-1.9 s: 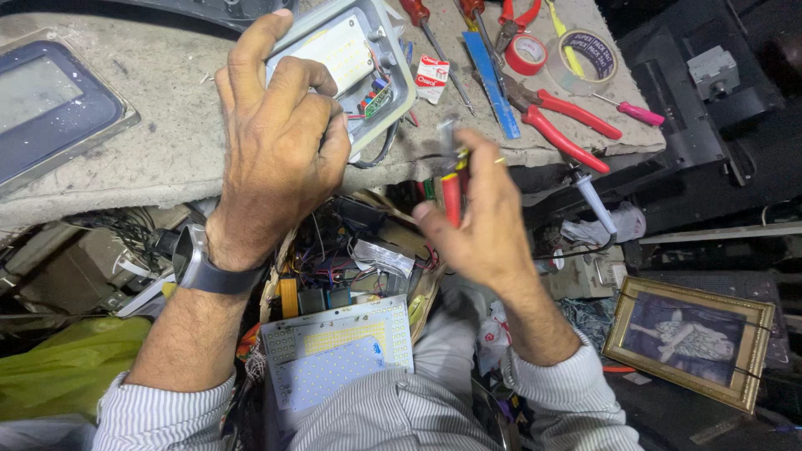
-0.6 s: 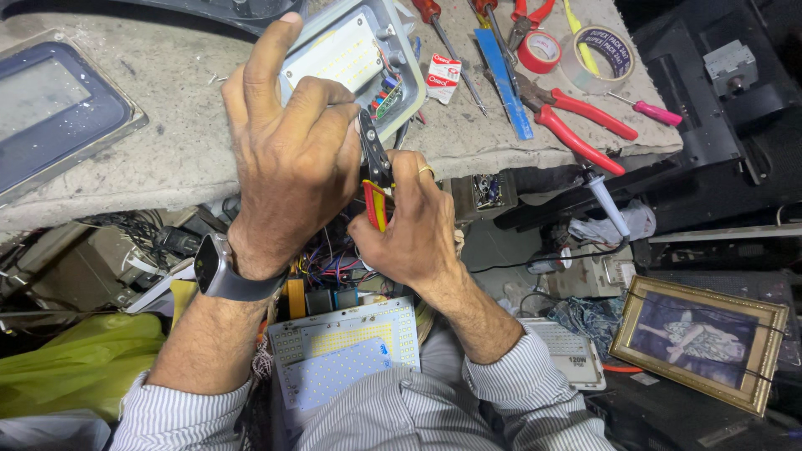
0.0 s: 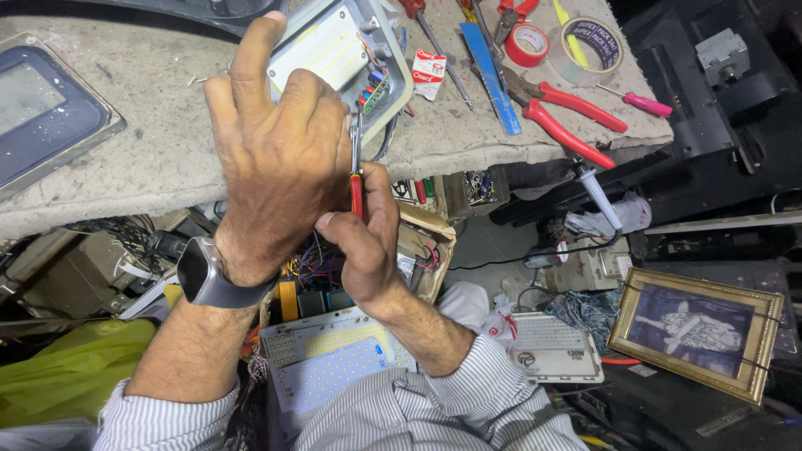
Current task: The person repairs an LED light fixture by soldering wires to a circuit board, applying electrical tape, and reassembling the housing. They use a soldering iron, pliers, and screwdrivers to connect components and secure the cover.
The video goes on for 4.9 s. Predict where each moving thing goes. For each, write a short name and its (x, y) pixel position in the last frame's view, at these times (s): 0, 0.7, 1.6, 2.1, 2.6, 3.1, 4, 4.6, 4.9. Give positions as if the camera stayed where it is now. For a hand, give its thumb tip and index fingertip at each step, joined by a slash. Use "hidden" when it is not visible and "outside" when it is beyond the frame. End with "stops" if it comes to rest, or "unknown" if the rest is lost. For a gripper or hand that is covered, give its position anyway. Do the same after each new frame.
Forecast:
grey LED floodlight housing: (336, 65) (329, 67) (334, 70) (336, 66) (332, 62) (338, 59) (339, 55) (329, 69) (350, 51)
wire stripper with red and yellow handles: (356, 175) (491, 117) (514, 88) stops
round yellow flux tin: hidden hidden outside outside (401, 142) (393, 142) (387, 139) (534, 42) (527, 95)
left hand: (326, 115)/(319, 108) (327, 120)/(318, 119) (343, 121)/(331, 125) (337, 122)/(334, 129) (331, 125)/(327, 132) (336, 138)/(332, 147) (340, 141)/(337, 141) (339, 127)/(331, 132) (319, 94)/(313, 95)
right hand: (331, 221)/(332, 175) (448, 138)/(483, 106) outside outside (403, 193)/(403, 90) (401, 193)/(380, 90) (399, 186)/(370, 87) (501, 106)/(567, 14) (508, 127)/(564, 75)

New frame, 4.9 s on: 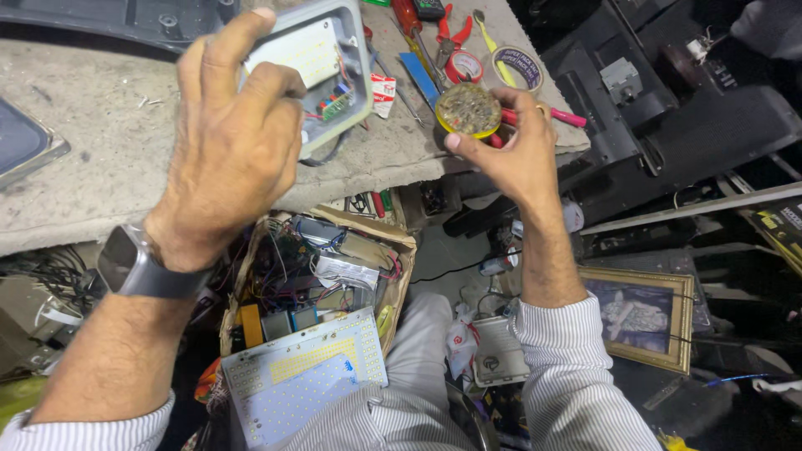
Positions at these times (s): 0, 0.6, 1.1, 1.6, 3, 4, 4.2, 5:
grey LED floodlight housing: (309, 73) (210, 27) (196, 17) (183, 17) stops
round yellow flux tin: (469, 113) (466, 102) (465, 92) stops
small red and white box: (382, 94) (382, 94) (377, 94) (339, 114) (59, 85) (71, 98) (84, 99) (92, 97)
soldering iron with pale blue handle: (524, 184) (524, 184) (524, 184) (524, 184) (531, 181) (357, 9) (355, 22) (349, 26)
left hand: (282, 112)/(276, 113) (198, 72)/(188, 64) (179, 54)/(159, 37) (286, 111)/(231, 18) (130, 61)/(113, 52) (128, 73)/(112, 83) (138, 75)/(122, 86) (145, 76)/(126, 86)
right hand: (456, 141)/(498, 95) (372, 133)/(403, 60) (363, 122)/(387, 62) (344, 139)/(370, 58) (581, 192)/(548, 186) outside/(360, 4) outside/(358, 20) outside/(348, 26)

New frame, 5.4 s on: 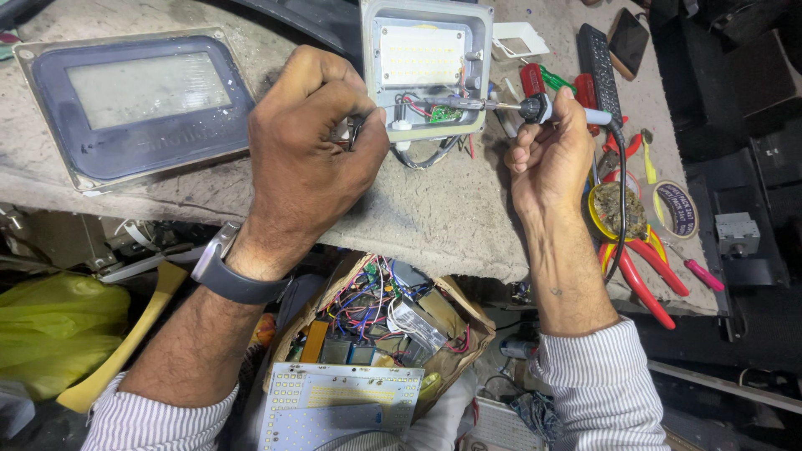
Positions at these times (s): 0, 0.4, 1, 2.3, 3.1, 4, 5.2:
small red and white box: (346, 130) (347, 132) (349, 132) (352, 131) (360, 130) (358, 132) (366, 138)

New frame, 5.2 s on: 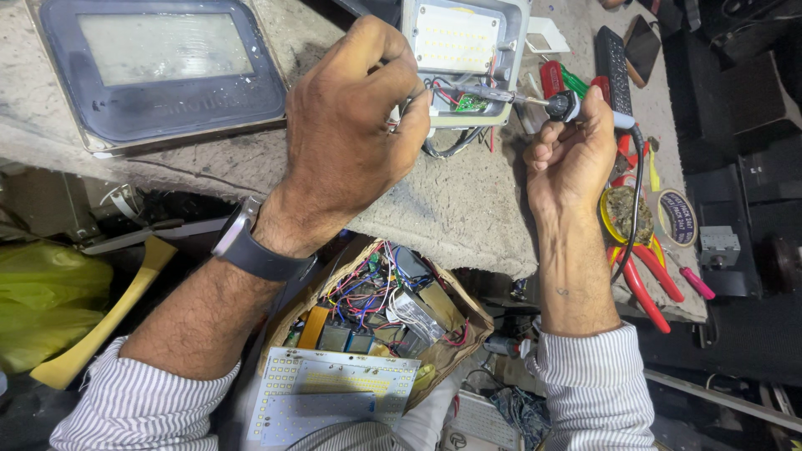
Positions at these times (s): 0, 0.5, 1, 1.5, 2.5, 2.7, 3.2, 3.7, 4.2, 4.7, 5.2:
small red and white box: (393, 120) (395, 118) (386, 115) (572, 189) (534, 208) stops
soldering iron with pale blue handle: (564, 106) (564, 107) (597, 109) (801, 217) (551, 192) (553, 185) (546, 178) stops
left hand: (420, 99)/(404, 103) (421, 100)/(404, 105) (426, 106)/(412, 91) (537, 220)/(576, 191) (425, 87)/(423, 80) (425, 85)/(416, 79) (428, 87)/(416, 84) (425, 84)/(417, 83) (423, 84)/(418, 78) stops
right hand: (604, 89)/(572, 112) (604, 89)/(571, 111) (643, 100)/(602, 113) outside/(772, 226) (563, 215)/(589, 209) (563, 207)/(586, 201) (559, 196)/(578, 191) stops

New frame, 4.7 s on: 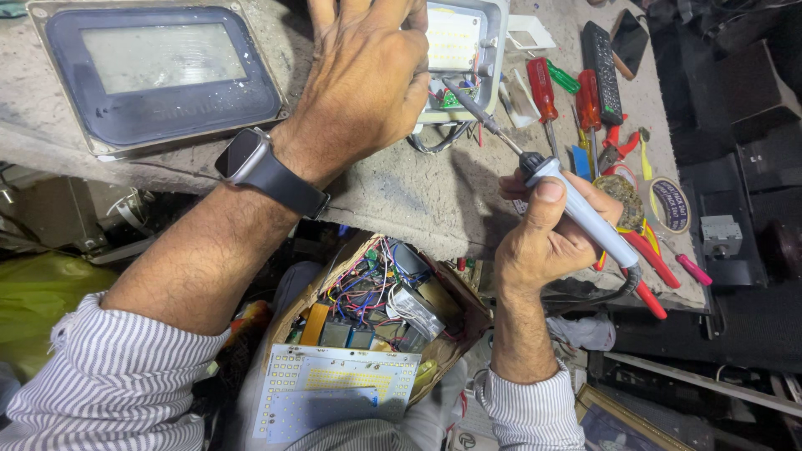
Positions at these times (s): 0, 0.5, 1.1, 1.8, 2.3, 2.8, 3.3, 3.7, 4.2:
soldering iron with pale blue handle: (538, 168) (534, 165) (583, 156) (555, 23) (517, 12) outside (513, 2) (577, 18) (537, 164)
right hand: (553, 185)/(569, 178) (548, 182)/(565, 176) (606, 177)/(599, 166) (494, 86)/(540, 37) (470, 96)/(512, 27) (452, 87)/(512, 17) (454, 88)/(509, 17) (505, 77)/(579, 26) (561, 181)/(573, 172)

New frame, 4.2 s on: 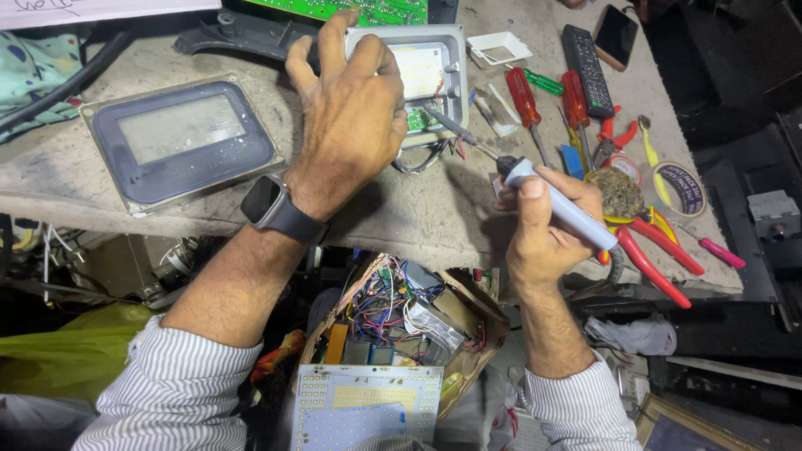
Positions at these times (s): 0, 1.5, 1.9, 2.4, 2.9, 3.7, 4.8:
soldering iron with pale blue handle: (514, 169) (503, 169) (512, 169) (529, 166) (579, 167) (611, 174) (725, 391)
left hand: (399, 119)/(393, 101) (395, 117)/(395, 109) (399, 116)/(396, 107) (399, 118)/(393, 112) (394, 116)/(390, 119) (396, 122)/(391, 125) (518, 350)/(543, 334)
right hand: (537, 182)/(551, 171) (528, 177)/(534, 177) (538, 179)/(543, 179) (554, 183)/(561, 175) (594, 212)/(605, 182) (635, 219)/(634, 192) (779, 420)/(732, 400)

